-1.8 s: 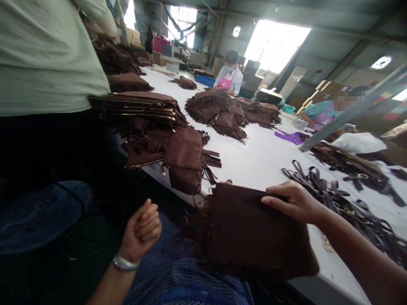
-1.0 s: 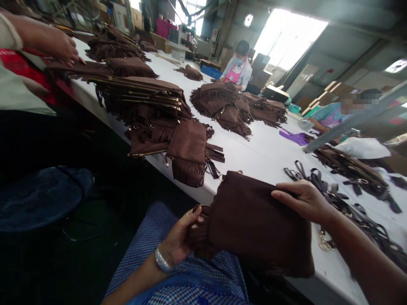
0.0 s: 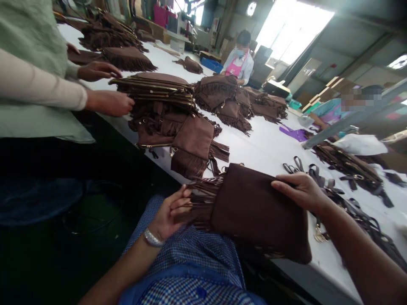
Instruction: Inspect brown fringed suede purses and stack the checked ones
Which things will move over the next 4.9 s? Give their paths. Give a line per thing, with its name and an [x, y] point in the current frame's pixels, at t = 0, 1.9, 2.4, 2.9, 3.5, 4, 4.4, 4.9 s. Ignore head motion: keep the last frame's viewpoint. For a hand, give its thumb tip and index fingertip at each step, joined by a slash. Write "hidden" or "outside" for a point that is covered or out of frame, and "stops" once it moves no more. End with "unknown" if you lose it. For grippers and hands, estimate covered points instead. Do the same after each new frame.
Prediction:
brown fringed suede purse: [259, 212] [284, 231] [258, 214] [282, 226] [257, 221] [266, 221] [257, 216] [246, 237]
left hand: [184, 188]/[186, 195] [152, 183]/[156, 180] [211, 200]/[213, 199] [147, 186]/[151, 186] [206, 200]/[205, 203] [154, 188]/[156, 186] [205, 200]/[214, 189] [234, 211]/[228, 195]
right hand: [273, 185]/[280, 194] [288, 189]/[294, 201] unknown

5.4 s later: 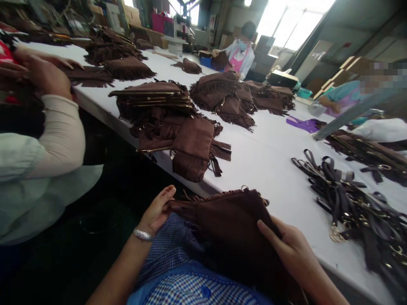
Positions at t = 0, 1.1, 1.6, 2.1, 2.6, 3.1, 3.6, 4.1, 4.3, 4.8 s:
left hand: [171, 190]/[169, 188] [159, 193]/[158, 194] unknown
right hand: [259, 224]/[250, 216] [265, 219]/[256, 216] [266, 219]/[258, 216] [265, 220]/[257, 216] [259, 222]/[250, 218] [264, 221]/[254, 218] [268, 219]/[259, 215] stops

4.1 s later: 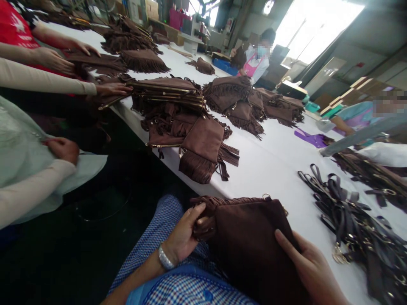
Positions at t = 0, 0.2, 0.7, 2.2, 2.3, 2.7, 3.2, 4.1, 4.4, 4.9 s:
brown fringed suede purse: [251, 248] [249, 247] [249, 247] hidden hidden [259, 243] [259, 242] [258, 241] [268, 245] [242, 232]
left hand: [206, 205]/[206, 215] [205, 204]/[208, 213] [204, 206]/[206, 210] [169, 194]/[174, 195] [195, 209]/[204, 203] [215, 198]/[216, 209] [191, 199]/[195, 206] [195, 191]/[198, 192] [190, 196]/[195, 191] [226, 207]/[223, 201]

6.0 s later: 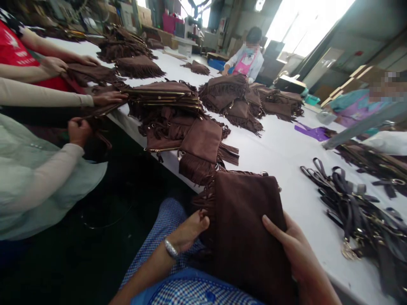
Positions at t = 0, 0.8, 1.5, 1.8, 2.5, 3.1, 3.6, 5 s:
brown fringed suede purse: [248, 233] [248, 231] [248, 230] [254, 233] [251, 228] [259, 229] [253, 232] [252, 232]
left hand: [209, 216]/[217, 208] [158, 189]/[153, 198] [210, 197]/[211, 198] [171, 191]/[172, 189] [217, 206]/[218, 200] [164, 189]/[163, 189] [219, 204]/[222, 200] [216, 207]/[219, 213]
right hand: [265, 214]/[262, 202] [269, 215]/[265, 203] [265, 214]/[262, 201] [271, 215]/[267, 203] [267, 210]/[267, 199] [276, 214]/[273, 203] [268, 214]/[265, 204] [273, 214]/[271, 203]

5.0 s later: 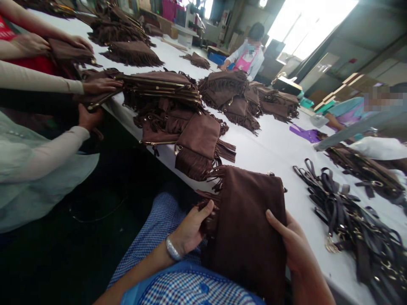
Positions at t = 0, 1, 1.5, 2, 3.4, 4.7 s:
brown fringed suede purse: [247, 227] [260, 198] [249, 202] [251, 197] [234, 186] [232, 181]
left hand: [212, 202]/[216, 208] [224, 202]/[224, 198] [200, 224]/[202, 226] [175, 237]/[171, 227] [219, 210]/[216, 191] [183, 216]/[181, 204]
right hand: [268, 210]/[265, 199] [270, 180]/[270, 173] [262, 180]/[259, 176] [267, 176]/[263, 175] [249, 157]/[240, 156] [248, 155]/[240, 157]

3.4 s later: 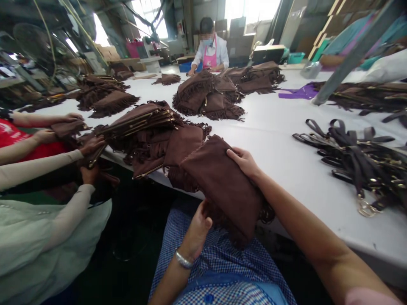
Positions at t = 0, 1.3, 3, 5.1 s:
brown fringed suede purse: [224, 185] [224, 180] [228, 172] [236, 192]
left hand: [211, 216]/[212, 195] [185, 232]/[187, 219] unknown
right hand: [228, 151]/[223, 153] [228, 149]/[225, 153] [236, 144]/[232, 147] [255, 151]/[252, 151]

